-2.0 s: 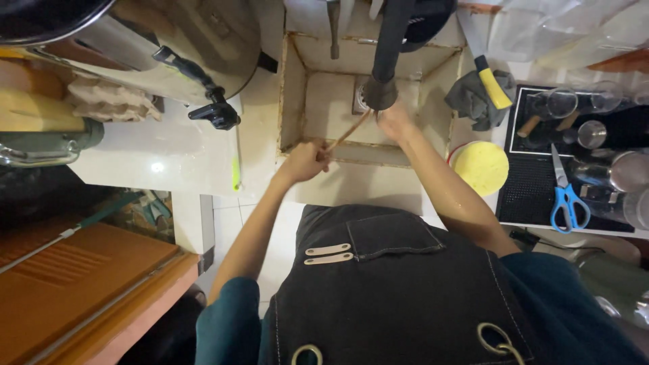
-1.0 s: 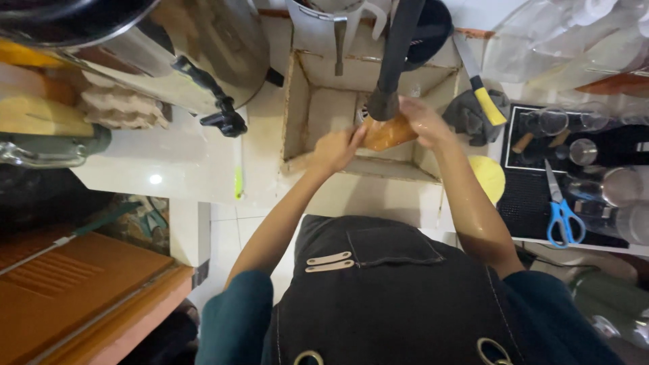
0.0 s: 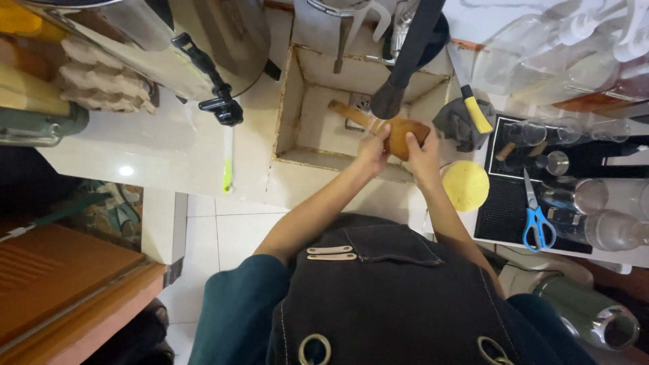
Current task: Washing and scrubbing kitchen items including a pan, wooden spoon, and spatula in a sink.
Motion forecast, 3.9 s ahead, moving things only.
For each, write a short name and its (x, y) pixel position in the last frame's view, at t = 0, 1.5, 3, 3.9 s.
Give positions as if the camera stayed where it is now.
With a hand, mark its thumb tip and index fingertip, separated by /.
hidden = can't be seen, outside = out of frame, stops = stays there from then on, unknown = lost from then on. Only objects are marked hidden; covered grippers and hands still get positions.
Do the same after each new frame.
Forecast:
wooden spatula: (380, 127) (470, 148) (430, 141) (312, 155)
left hand: (379, 123)/(381, 119) (372, 114)/(380, 106) (384, 136)/(376, 130) (324, 136)/(322, 145)
right hand: (410, 133)/(413, 121) (527, 157)/(537, 148) (495, 135)/(487, 130) (454, 196)/(471, 180)

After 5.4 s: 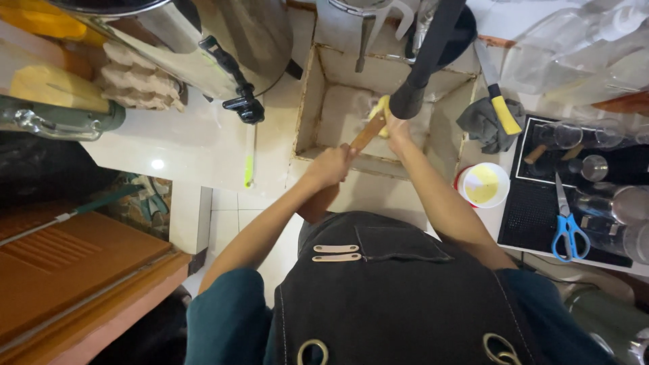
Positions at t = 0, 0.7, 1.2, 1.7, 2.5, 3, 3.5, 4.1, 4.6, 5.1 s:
wooden spatula: (343, 162) (337, 160) (345, 165) (305, 168) (335, 152) (337, 145) (343, 159) (345, 141) (466, 128) (467, 130)
round yellow sponge: (380, 114) (381, 110) (376, 115) (388, 129) (471, 129) (493, 178) (492, 185) stops
left hand: (353, 145)/(347, 156) (348, 148)/(339, 155) (357, 150)/(347, 154) (317, 154)/(313, 158) (359, 139)/(354, 145) (354, 140)/(353, 138) (365, 140)/(370, 141) (374, 130)/(366, 141) (406, 132)/(395, 124) (386, 122)/(393, 120)
right hand: (391, 100)/(383, 102) (380, 100)/(383, 101) (377, 103)/(379, 109) (396, 104)/(389, 102) (464, 131)/(487, 118) (479, 187)/(495, 188) (429, 140)/(438, 127) (408, 119)/(410, 110) (544, 101)/(527, 105) (583, 113)/(564, 116)

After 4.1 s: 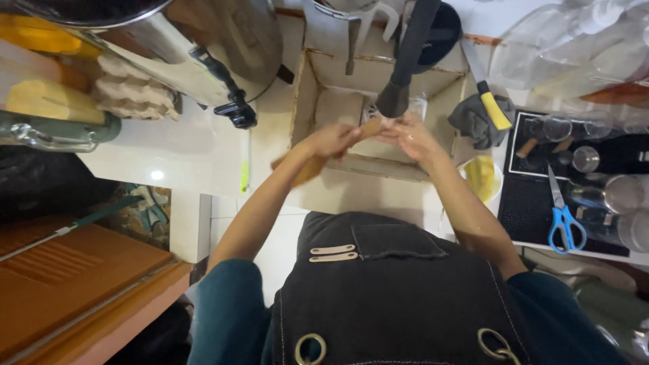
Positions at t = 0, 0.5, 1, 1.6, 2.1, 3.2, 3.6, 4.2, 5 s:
wooden spatula: (335, 145) (450, 124) (452, 126) (321, 37) hidden hidden hidden hidden hidden
white spatula with green handle: (244, 150) (244, 150) (244, 150) (244, 150) hidden (358, 156) (382, 128) (383, 129) (392, 126)
left hand: (361, 132)/(355, 143) (393, 132)/(382, 125) (372, 123)/(379, 121) (307, 13)/(298, 25) (279, 18)/(272, 25) (347, 172)/(343, 166) (383, 131)/(384, 132) (384, 119)/(382, 135) (386, 123)/(381, 132)
right hand: (394, 119)/(396, 111) (522, 92)/(506, 98) (562, 103)/(544, 107) (383, 124)/(379, 128) (370, 126)/(365, 128) (366, 119)/(366, 111) (406, 82)/(409, 80) (409, 105)/(404, 91) (406, 114)/(414, 92)

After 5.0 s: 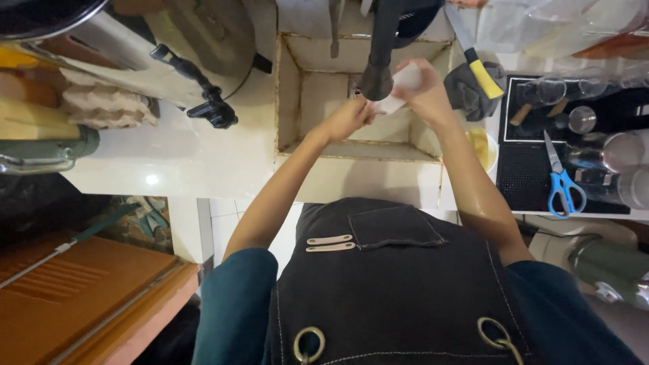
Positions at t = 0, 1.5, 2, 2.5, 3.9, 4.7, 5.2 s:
white spatula with green handle: (375, 109) (338, 132) (346, 114) (338, 106) (353, 123) (374, 96) (367, 103)
round yellow sponge: (478, 148) (352, 75) (347, 83) (342, 92) (363, 90) (479, 137) (465, 144)
left hand: (372, 106)/(367, 115) (359, 125)/(358, 127) (349, 126)/(344, 132) (348, 124)/(339, 117) (368, 119)/(361, 106) (371, 104)/(374, 91) (377, 113)/(375, 99)
right hand: (391, 95)/(398, 71) (355, 81)/(354, 76) (377, 72)/(373, 74) (349, 90)/(343, 86) (359, 83)/(362, 84) (461, 145)/(474, 144) (399, 120)/(401, 94)

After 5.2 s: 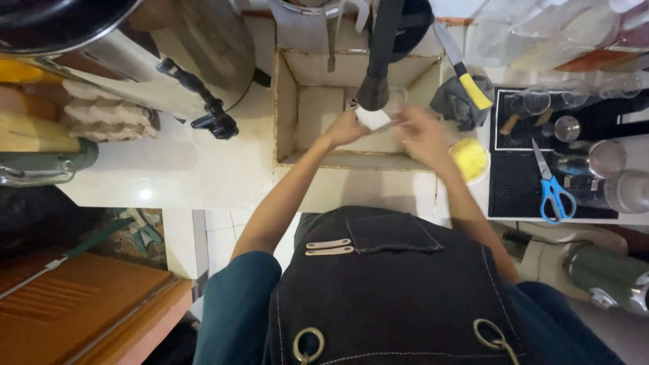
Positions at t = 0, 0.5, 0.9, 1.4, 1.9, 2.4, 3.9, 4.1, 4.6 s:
white spatula with green handle: (365, 120) (350, 118) (351, 109) (351, 115) (351, 112) (361, 117) (328, 115) (340, 108) (341, 117)
left hand: (372, 128)/(370, 115) (354, 123)/(352, 104) (349, 118)/(349, 108) (354, 120)/(344, 104) (351, 123)/(344, 106) (355, 124)/(359, 106) (271, 77)/(281, 71) (283, 88)/(293, 93) (306, 98)/(313, 111)
right hand: (394, 135)/(396, 110) (379, 95)/(377, 84) (371, 104)/(368, 109) (374, 84)/(368, 76) (368, 53)/(364, 43) (381, 116)/(384, 80) (374, 151)/(373, 140) (369, 122)/(372, 106) (369, 115)/(369, 106)

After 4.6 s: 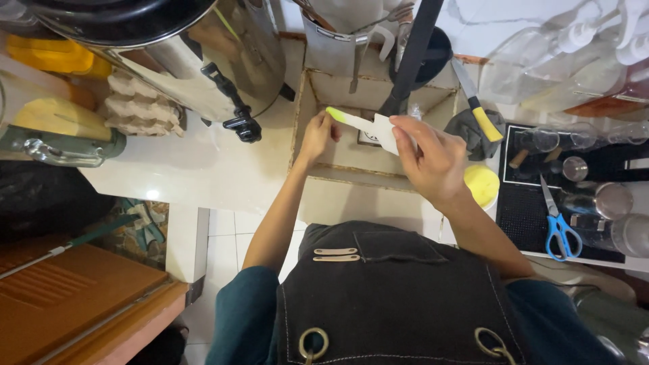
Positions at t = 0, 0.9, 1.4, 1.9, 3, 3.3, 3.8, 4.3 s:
left hand: (329, 113)/(335, 126) (346, 143)/(347, 140) (218, 147)/(198, 134) (249, 126)/(219, 109) (324, 178)/(296, 146) (273, 161)/(280, 157) (273, 151)/(263, 143) (266, 132)/(241, 119)
right hand: (395, 128)/(396, 119) (346, 35)/(379, 4) (373, 193)/(370, 189) (316, 175)/(315, 172) (331, 170)/(329, 169) (337, 158)/(335, 156) (287, 175)/(286, 175) (305, 115)/(313, 95)

